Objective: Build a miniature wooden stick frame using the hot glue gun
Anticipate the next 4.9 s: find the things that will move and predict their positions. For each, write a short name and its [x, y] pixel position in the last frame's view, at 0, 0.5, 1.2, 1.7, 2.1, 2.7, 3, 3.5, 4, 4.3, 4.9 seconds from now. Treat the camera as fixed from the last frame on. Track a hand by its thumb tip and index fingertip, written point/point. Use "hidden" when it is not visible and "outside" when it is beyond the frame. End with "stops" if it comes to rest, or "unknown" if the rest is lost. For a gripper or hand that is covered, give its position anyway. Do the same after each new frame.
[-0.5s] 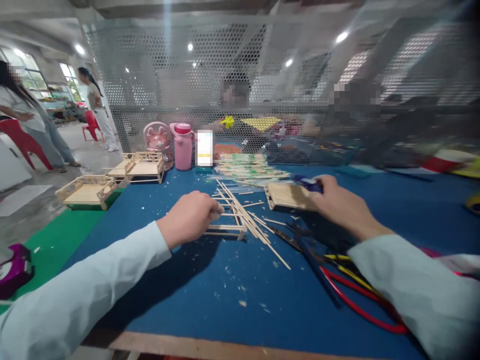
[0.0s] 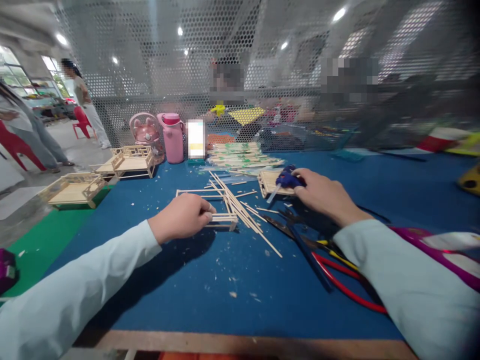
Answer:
rectangular wooden stick frame: [210, 210] [210, 210] [199, 205] [208, 207] [210, 207] [206, 208] [209, 208] [209, 208] [208, 210] [210, 213] [207, 215]
thin wooden stick: [217, 215] [214, 216] [184, 215] [204, 214] [206, 214] [205, 215] [216, 215] [216, 216] [206, 215] stops
left hand: [209, 216]/[214, 222] [202, 207]/[211, 211] [174, 190]/[178, 179] [169, 218]/[178, 188] [173, 215]/[179, 188] [170, 203]/[178, 186] [210, 223]/[211, 217] [209, 221]/[211, 219] [173, 207]/[172, 208] [176, 211]/[174, 218] [179, 212]/[174, 225]
right hand: [298, 185]/[292, 175] [299, 182]/[292, 175] [195, 227]/[184, 213] [233, 227]/[237, 218] [230, 226]/[236, 229] [231, 227]/[238, 230] [231, 228]/[235, 230] [232, 228]/[234, 229] [234, 226]/[234, 216] [237, 205]/[241, 215] [232, 212]/[239, 223]

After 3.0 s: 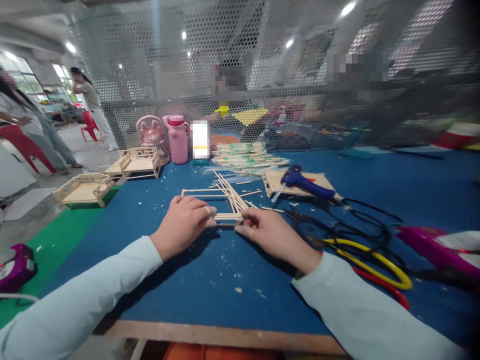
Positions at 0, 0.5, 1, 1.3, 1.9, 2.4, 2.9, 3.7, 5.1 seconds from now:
rectangular wooden stick frame: [215, 208] [215, 208] [209, 208] [209, 206] [210, 205] [207, 205] [204, 202] [208, 203] [211, 213]
thin wooden stick: [221, 214] [222, 215] [211, 214] [211, 215] [212, 216] [208, 215] hidden hidden hidden
left hand: [215, 221]/[216, 216] [214, 219]/[216, 218] [179, 206]/[178, 207] [183, 209]/[180, 217] [185, 210]/[180, 223] [176, 207]/[174, 217] [235, 220]/[234, 218] [234, 219]/[233, 221] [182, 204]/[178, 198]
right hand: [236, 226]/[240, 228] [237, 226]/[240, 227] [239, 225]/[239, 215] [242, 204]/[246, 214] [237, 210]/[244, 222] [239, 211]/[242, 216] [231, 227]/[235, 223] [231, 227]/[237, 225] [240, 230]/[239, 220]

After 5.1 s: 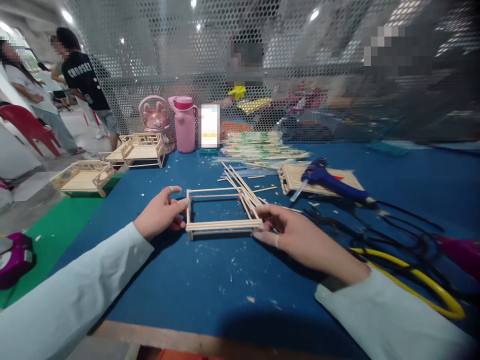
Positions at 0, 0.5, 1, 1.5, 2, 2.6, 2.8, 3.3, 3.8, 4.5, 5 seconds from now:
rectangular wooden stick frame: [222, 212] [215, 211] [211, 213] [211, 213] [218, 210] [214, 213] [214, 212] [218, 211] [210, 249] [215, 248] [216, 248]
left hand: [189, 199]/[185, 192] [236, 244]/[235, 236] [238, 243]/[240, 237] [239, 242]/[239, 238] [226, 235]/[225, 212] [190, 196]/[197, 197] [194, 199]/[197, 206] [186, 188]/[189, 186] [198, 199]/[187, 219] [205, 201]/[209, 203] [204, 200]/[209, 203]
right hand: [254, 232]/[253, 220] [247, 239]/[241, 226] [243, 243]/[242, 237] [243, 243]/[241, 242] [247, 234]/[244, 219] [244, 232]/[244, 225] [244, 232]/[245, 229] [249, 225]/[245, 208] [246, 222]/[243, 192] [240, 213]/[232, 212] [239, 212]/[231, 212]

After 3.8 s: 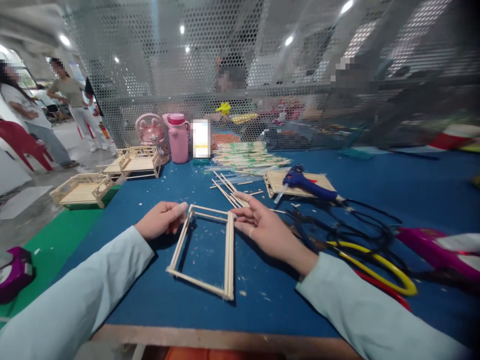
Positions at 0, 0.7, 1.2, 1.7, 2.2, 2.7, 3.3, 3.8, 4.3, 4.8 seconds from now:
rectangular wooden stick frame: [205, 250] [210, 250] [211, 250] [210, 251] [210, 251] [226, 232] [222, 229] [200, 219] [206, 218] [205, 215]
left hand: [192, 204]/[183, 223] [199, 206]/[203, 208] [198, 205]/[203, 209] [200, 206]/[203, 209] [199, 205]/[203, 208] [200, 206]/[202, 204] [211, 249]/[210, 253] [169, 212]/[180, 211] [171, 191]/[174, 181] [227, 233]/[228, 225]
right hand: [236, 223]/[232, 197] [231, 215]/[223, 215] [230, 215]/[223, 215] [228, 214]/[224, 216] [226, 215]/[226, 216] [239, 197]/[230, 199] [254, 213]/[244, 182] [249, 233]/[243, 218] [249, 190]/[258, 209] [250, 238]/[243, 221]

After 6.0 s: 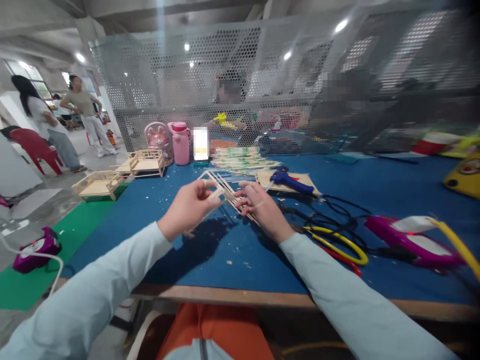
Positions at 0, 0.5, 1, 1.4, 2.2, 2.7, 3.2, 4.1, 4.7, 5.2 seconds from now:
rectangular wooden stick frame: [206, 197] [217, 193] [202, 186] [203, 205] [206, 203] [206, 202] [206, 203] [204, 206] stops
thin wooden stick: hidden hidden hidden hidden hidden hidden hidden hidden [215, 194] [201, 182]
left hand: [221, 198]/[221, 187] [227, 180]/[217, 171] [224, 202]/[232, 203] [213, 217]/[217, 218] [219, 215]/[215, 222] [218, 217]/[214, 222] [188, 195]/[192, 188] [181, 204]/[178, 195] [182, 206]/[174, 191] [173, 174]/[173, 170]
right hand: [242, 185]/[238, 187] [237, 178]/[240, 169] [254, 180]/[249, 174] [235, 202]/[228, 199] [225, 223]/[220, 219] [223, 221]/[226, 225] [222, 225]/[217, 207] [240, 218]/[226, 201] [237, 206]/[241, 212] [238, 193]/[241, 202]

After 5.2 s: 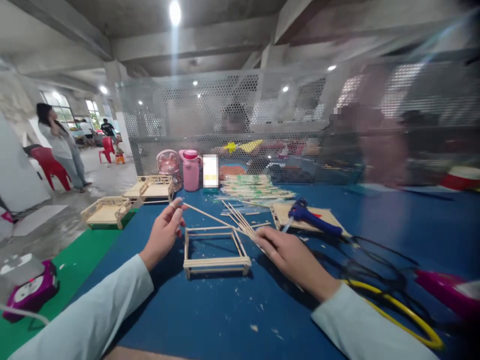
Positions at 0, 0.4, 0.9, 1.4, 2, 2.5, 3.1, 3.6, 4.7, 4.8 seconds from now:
rectangular wooden stick frame: [215, 251] [215, 251] [215, 251] [215, 251] [215, 251] [217, 249] [217, 247] [219, 247] [226, 249] [225, 248]
thin wooden stick: [214, 218] [221, 220] [220, 239] [221, 254] [223, 254] [220, 254] [218, 253] [221, 254] [229, 259] [227, 257]
left hand: [185, 209]/[184, 203] [192, 205]/[195, 208] [194, 223]/[192, 232] [189, 254]/[188, 251] [189, 268]/[188, 257] [192, 263]/[190, 255] [190, 259]/[187, 250] [191, 253]/[190, 249] [202, 268]/[195, 263] [203, 267]/[194, 262]
right hand: [256, 235]/[259, 245] [260, 235]/[254, 237] [258, 240]/[251, 243] [255, 250]/[254, 256] [259, 256]/[257, 262] [254, 257]/[254, 265] [250, 257]/[248, 264] [253, 266]/[252, 268] [263, 268]/[261, 264] [262, 267]/[261, 264]

